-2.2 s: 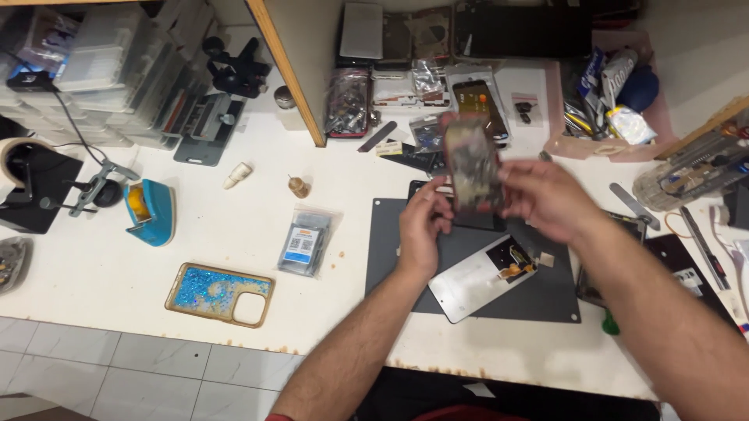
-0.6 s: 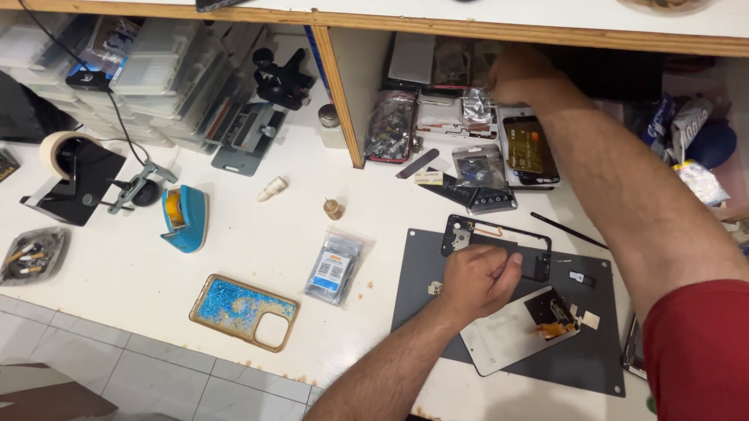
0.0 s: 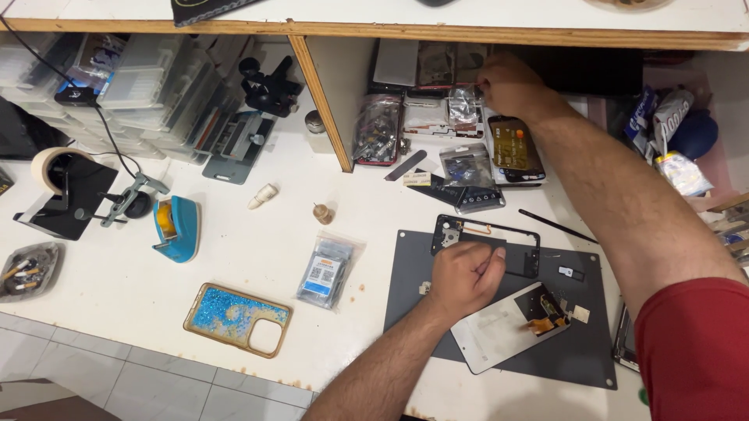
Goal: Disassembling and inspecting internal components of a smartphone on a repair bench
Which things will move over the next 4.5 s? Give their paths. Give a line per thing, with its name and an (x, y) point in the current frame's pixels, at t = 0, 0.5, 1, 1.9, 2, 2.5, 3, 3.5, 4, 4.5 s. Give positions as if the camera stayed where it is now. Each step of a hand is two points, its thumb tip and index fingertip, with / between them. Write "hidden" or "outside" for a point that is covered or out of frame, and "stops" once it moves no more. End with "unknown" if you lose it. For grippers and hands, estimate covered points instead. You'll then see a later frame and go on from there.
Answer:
red iPhone back housing: (469, 64) (452, 64) (477, 75) (461, 212) (463, 226) (488, 242) (480, 238) (514, 267) (553, 268) (550, 272)
left hand: (497, 251)/(473, 277) (498, 251)/(474, 277) (496, 251)/(474, 276) (434, 204)/(463, 194) (436, 205)/(464, 199) (461, 220)/(505, 216) (459, 224)/(504, 215) (482, 247)/(534, 242) (513, 247)/(562, 242) (516, 255)/(558, 248)
right hand: (486, 90)/(481, 91) (488, 84)/(481, 86) (502, 101)/(498, 101) (507, 249)/(496, 238) (496, 269)/(486, 261) (483, 86)/(486, 90) (458, 71)/(471, 77) (566, 197)/(557, 170) (568, 256)/(562, 248) (574, 251)/(558, 264)

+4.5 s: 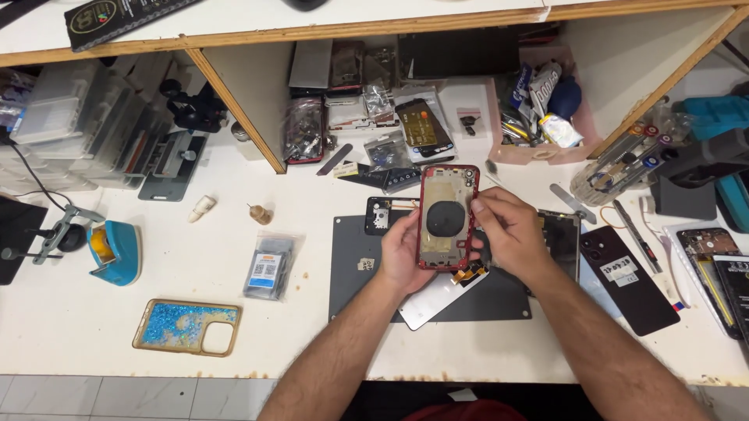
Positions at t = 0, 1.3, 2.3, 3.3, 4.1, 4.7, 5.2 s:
red iPhone back housing: (447, 218) (451, 205) (386, 196) (399, 201) (387, 199) (422, 213) (430, 218)
left hand: (424, 212)/(459, 200) (438, 212)/(425, 185) (355, 199)/(399, 171) (368, 200)/(411, 180) (359, 199)/(398, 176) (392, 206)/(425, 197) (402, 212)/(440, 204)
right hand: (476, 202)/(467, 216) (470, 200)/(461, 195) (466, 227)/(455, 221) (453, 241)/(455, 240) (485, 202)/(480, 188) (352, 234)/(352, 239) (334, 255)/(318, 253)

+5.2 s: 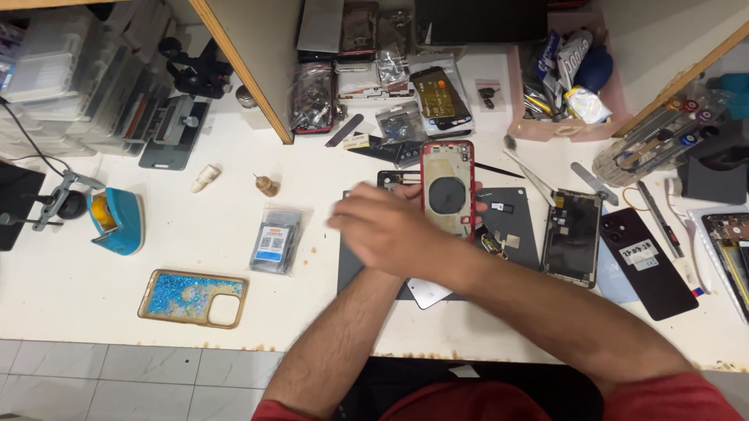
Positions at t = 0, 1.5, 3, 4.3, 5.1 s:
red iPhone back housing: (447, 192) (474, 170) (483, 156) (465, 161) (463, 178)
left hand: (418, 184)/(459, 177) (452, 164)/(464, 155) (490, 176)/(459, 127) (483, 165)/(457, 130) (432, 181)/(500, 166)
right hand: (349, 227)/(332, 224) (503, 156)/(498, 145) (514, 144)/(510, 130) (482, 192)/(485, 151) (515, 165)/(507, 146)

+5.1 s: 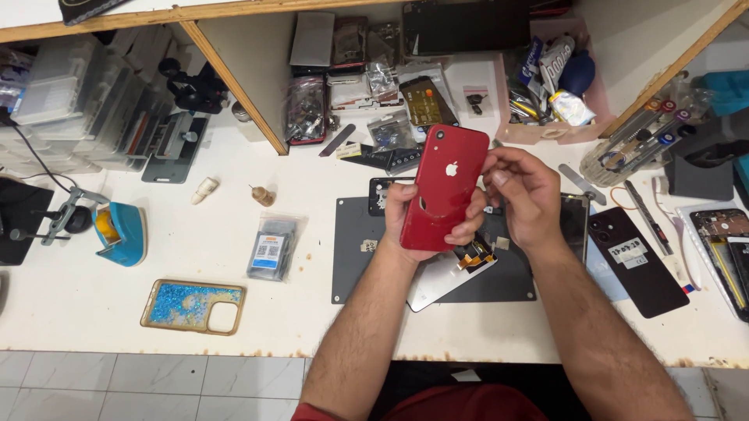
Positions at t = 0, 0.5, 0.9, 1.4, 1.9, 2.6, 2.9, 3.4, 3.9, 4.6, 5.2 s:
red iPhone back housing: (445, 187) (444, 187) (454, 190) (457, 189) (456, 189) (396, 196) (388, 199) (375, 193) (374, 193) (384, 196) (377, 193)
silver-backed display panel with orange flex cable: (451, 271) (451, 271) (451, 271) (451, 271) (451, 271) (451, 271) (441, 274) (438, 270) (469, 248) (489, 103) (469, 103)
left hand: (413, 191)/(477, 175) (414, 193)/(476, 176) (425, 179)/(484, 174) (427, 173)/(484, 173) (428, 173)/(480, 171) (410, 196)/(388, 167) (404, 196)/(378, 170) (385, 192)/(365, 169) (385, 188)/(363, 171) (395, 194)/(371, 171) (388, 190)/(366, 170)
right hand: (495, 173)/(487, 155) (493, 174)/(485, 160) (492, 169)/(489, 161) (494, 168)/(491, 162) (494, 168)/(491, 163) (488, 232)/(462, 207) (477, 281)/(448, 240) (474, 283)/(454, 243) (510, 230)/(491, 221) (513, 114)/(518, 97) (483, 114)/(486, 104)

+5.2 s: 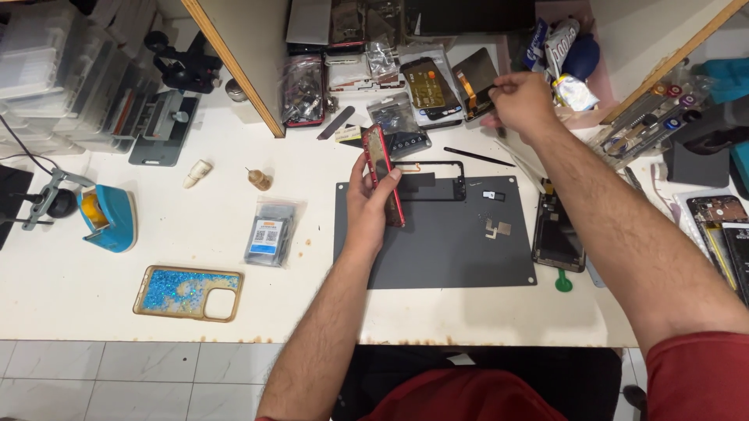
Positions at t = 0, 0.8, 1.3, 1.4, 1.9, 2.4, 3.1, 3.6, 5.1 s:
red iPhone back housing: (383, 175) (377, 173) (377, 173) (377, 173) (372, 172) (372, 173) (375, 174) (388, 178) (409, 187)
black phone midframe: (423, 181) (423, 181) (423, 181) (423, 181) (424, 177) (481, 80) (476, 90) (483, 101) (483, 101)
left hand: (395, 172)/(371, 152) (390, 170)/(361, 154) (390, 170)/(359, 154) (391, 170)/(360, 154) (383, 169)/(356, 153) (380, 170)/(350, 152) (387, 173)/(358, 153) (406, 179)/(375, 154) (433, 192)/(395, 158)
right hand: (490, 96)/(492, 86) (485, 106)/(483, 97) (479, 122)/(483, 101) (463, 149)/(464, 124) (440, 203)/(442, 152) (481, 120)/(514, 102) (456, 114)/(495, 115) (523, 153)/(517, 143) (716, 207)/(716, 198)

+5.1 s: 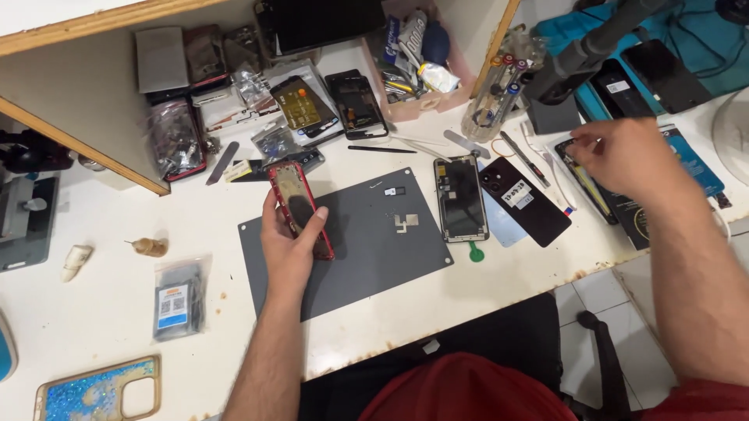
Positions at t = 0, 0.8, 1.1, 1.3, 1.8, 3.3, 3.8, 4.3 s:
metal tweezers: (521, 156) (541, 140) (541, 143) (549, 136) (521, 156) (525, 33) (536, 25) (496, 80)
right hand: (571, 149)/(570, 141) (556, 157)/(561, 151) (552, 164)/(557, 159) (561, 159)/(564, 154) (529, 172)/(534, 162) (522, 35)/(521, 36) (544, 14)/(538, 19) (486, 81)/(501, 79)

